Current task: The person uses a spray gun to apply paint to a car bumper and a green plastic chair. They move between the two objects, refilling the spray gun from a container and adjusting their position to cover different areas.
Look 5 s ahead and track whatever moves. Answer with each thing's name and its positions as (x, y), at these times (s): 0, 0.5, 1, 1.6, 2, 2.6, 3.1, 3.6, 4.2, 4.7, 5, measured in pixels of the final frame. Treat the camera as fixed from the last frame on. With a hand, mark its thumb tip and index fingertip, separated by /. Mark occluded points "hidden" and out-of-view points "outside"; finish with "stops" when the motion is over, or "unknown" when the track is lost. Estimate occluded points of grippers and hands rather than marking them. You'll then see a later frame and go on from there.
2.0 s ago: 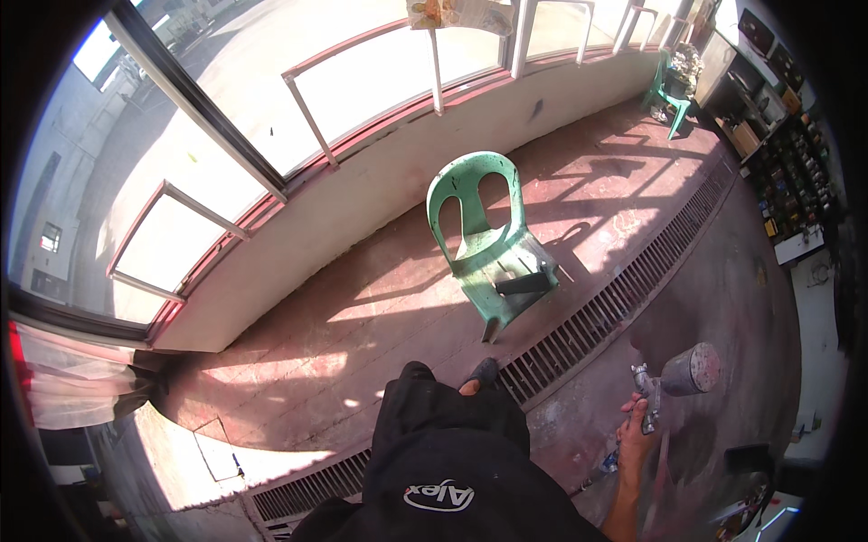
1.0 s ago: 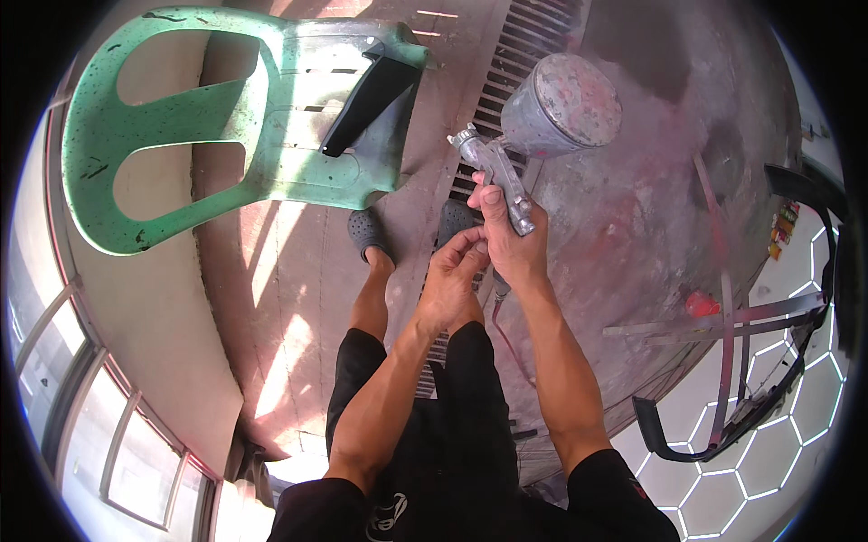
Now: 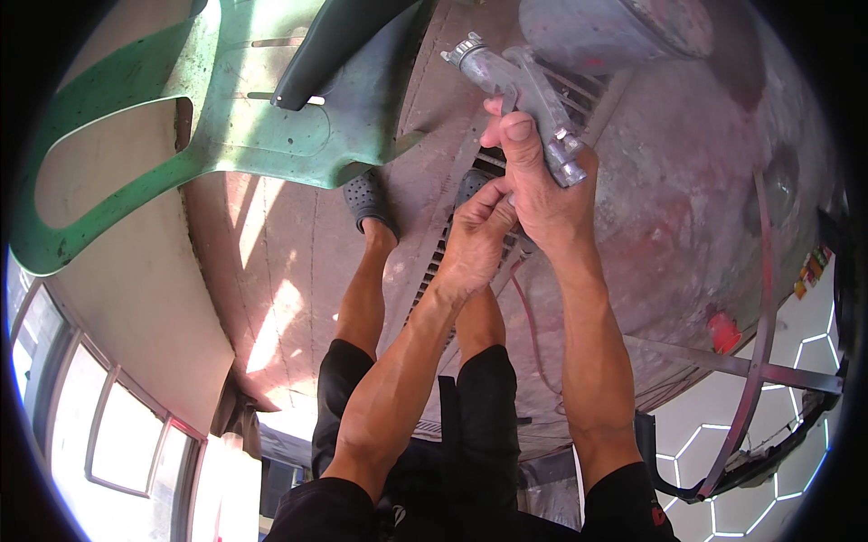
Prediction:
metal spray gun with paint cup: (540, 81) (554, 69) (535, 71) (537, 84) (422, 145) (364, 178) (551, 15) (340, 127) outside (339, 85) (284, 131)
red air hose: (529, 314) (523, 296) (513, 300) (492, 310) (460, 335) (462, 352) (464, 371) (402, 392) (459, 385) (399, 393) (385, 404)
left hand: (516, 196)/(528, 184) (482, 253)/(482, 230) (368, 365)/(345, 344) (372, 353)/(349, 337) (368, 353)/(349, 338) (370, 352)/(351, 339) (368, 347)/(350, 337) stops
right hand: (500, 113)/(489, 116) (512, 92)/(505, 102) (485, 109)/(492, 104) (483, 127)/(494, 114) (383, 206)/(404, 183) (338, 245)/(367, 225) (482, 53)/(506, 95) (292, 194)/(354, 191) (434, 2)/(484, 62) (277, 145)/(357, 159) (235, 190)/(307, 183)

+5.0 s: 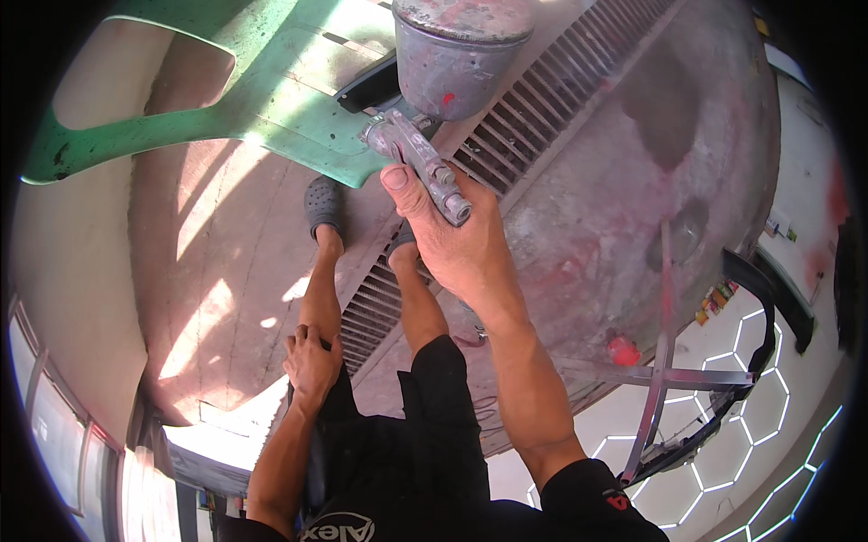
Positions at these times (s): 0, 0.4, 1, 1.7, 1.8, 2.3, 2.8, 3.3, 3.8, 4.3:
metal spray gun with paint cup: (420, 138) (584, 87) (563, 82) (622, 140) (644, 159) hidden hidden outside outside (561, 3)
red air hose: (465, 341) (502, 325) (511, 327) (508, 342) (520, 351) (642, 337) (768, 160) (716, 90) (654, 56) (652, 63)
left hand: (336, 341)/(314, 331) (335, 339)/(315, 332) (335, 337)/(314, 330) (336, 338)/(317, 327) (348, 335)/(328, 318) (577, 313)/(562, 302) (684, 178)/(661, 157) (594, 238)/(551, 210) (603, 241)/(558, 234) (602, 241)/(558, 237)
right hand: (390, 166)/(397, 180) (554, 85)/(538, 120) (536, 81)/(511, 118) (608, 140)/(576, 151) (639, 160)/(597, 163) unknown

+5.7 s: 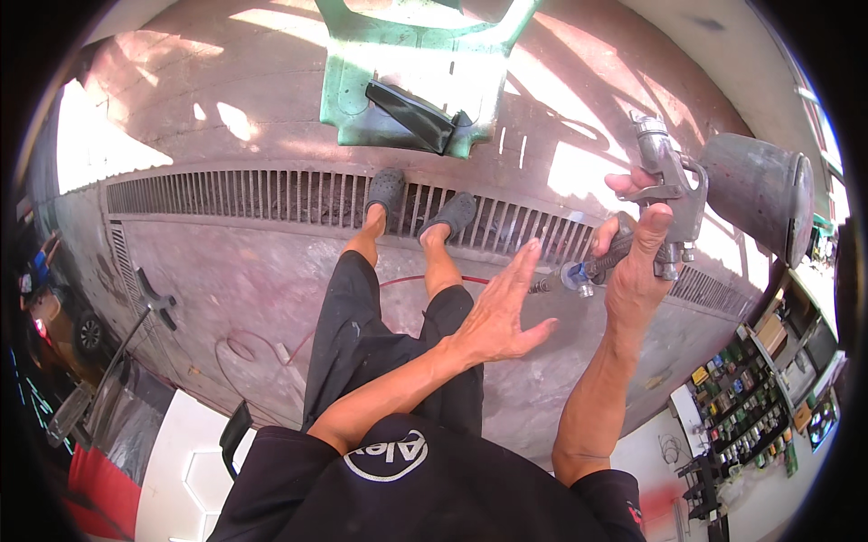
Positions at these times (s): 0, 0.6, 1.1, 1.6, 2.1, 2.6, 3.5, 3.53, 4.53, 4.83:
metal spray gun with paint cup: (685, 183) (479, 114) outside (372, 5) (434, 28) (440, 32) (378, 19) (384, 17) (239, 1) outside
red air hose: (472, 279) (247, 224) (166, 206) (171, 127) (184, 87) (190, 84) (205, 80) (204, 66) (176, 66) (178, 66)
left hand: (546, 322)/(533, 244) (409, 184)/(436, 83) outside/(255, 9) (359, 13)/(359, 30) (431, 40)/(417, 49) (439, 45)/(425, 55) (363, 25)/(362, 36) (363, 24)/(363, 35) (222, 4)/(222, 7) (210, 11)/(219, 7)
right hand: (661, 205)/(634, 175) (308, 294)/(425, 222) (211, 230)/(221, 242) (172, 167)/(172, 184) (173, 124)/(167, 142) (178, 120)/(172, 138) (205, 100)/(219, 114) (212, 96)/(227, 110) (359, 91)/(370, 87) (361, 97)/(369, 93)

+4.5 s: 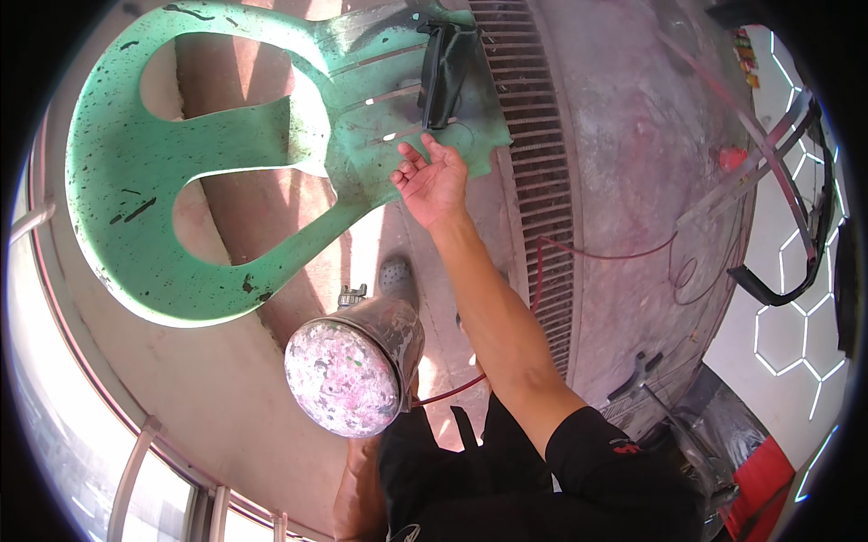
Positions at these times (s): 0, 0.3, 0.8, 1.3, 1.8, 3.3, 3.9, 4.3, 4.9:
metal spray gun with paint cup: (355, 350) (349, 360) (380, 332) (357, 178) (412, 112) (436, 113) (438, 115) (448, 156) (452, 135)
black plastic trim piece: (445, 75) (444, 72) (455, 60) (447, 53) stops
red air hose: (452, 392) (450, 390) (469, 374) (510, 305) (474, 299) (460, 298) (463, 295) (459, 311) (462, 303)
left hand: (364, 370)/(367, 369) (375, 383)/(366, 374) (397, 362)/(373, 343) (378, 186)/(390, 192) (424, 130)/(409, 126) (433, 133)/(419, 128) (437, 136)/(423, 131) (443, 182)/(426, 166) (446, 160)/(430, 147)
right hand: (435, 143)/(424, 139) (443, 136)/(434, 132) (493, 115)/(471, 109) (453, 298)/(440, 319) (497, 347)/(510, 335) (508, 370)/(532, 354) stops

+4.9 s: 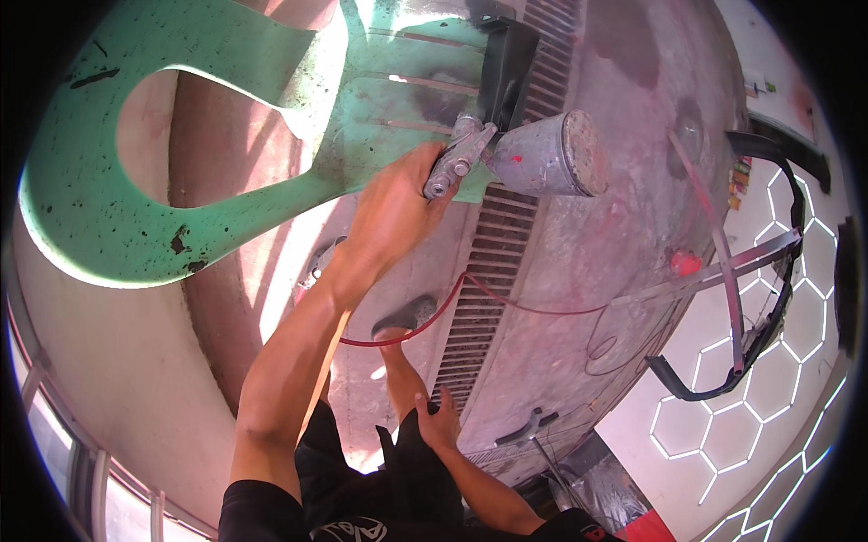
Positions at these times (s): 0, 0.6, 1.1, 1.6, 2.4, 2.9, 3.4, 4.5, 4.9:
metal spray gun with paint cup: (475, 153) (500, 85) (494, 146) (473, 210) (468, 187) (480, 130) (461, 218) (477, 300) (403, 344)
red air hose: (414, 333) (435, 314) (427, 330) (419, 352) (423, 341) (429, 331) (427, 351) (499, 389) (492, 408)
left hand: (457, 176)/(445, 154) (489, 104)/(471, 89) (474, 165)/(462, 145) (448, 236)/(443, 199) (450, 205)/(438, 181) (469, 151)/(455, 131) (441, 236)/(434, 210) (471, 323)/(456, 291) (416, 358)/(401, 330)

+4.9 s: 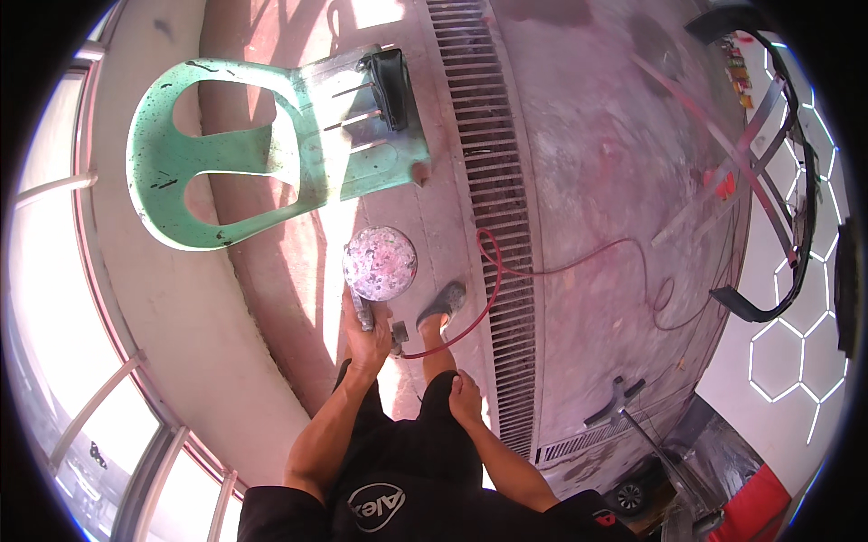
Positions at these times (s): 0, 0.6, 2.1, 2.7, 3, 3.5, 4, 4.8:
metal spray gun with paint cup: (369, 287) (372, 119) (375, 107) (343, 289) (370, 272) (666, 350) (671, 347) (692, 325)
red air hose: (464, 333) (424, 272) (427, 258) (511, 333) (525, 354) (586, 413) (636, 379) (669, 350)
left hand: (380, 295)/(366, 278) (378, 136)/(366, 133) (383, 119)/(367, 117) (376, 295)/(364, 286) (409, 287)/(383, 262) (663, 368)/(667, 324) (669, 358)/(673, 340) (690, 332)/(689, 319)
right hand: (453, 377)/(461, 367) (444, 388)/(467, 378) (447, 385)/(470, 377) (460, 416)/(463, 407) (472, 441)/(472, 430) (479, 457)/(475, 448) (463, 452)/(449, 445) (565, 432)/(567, 424)

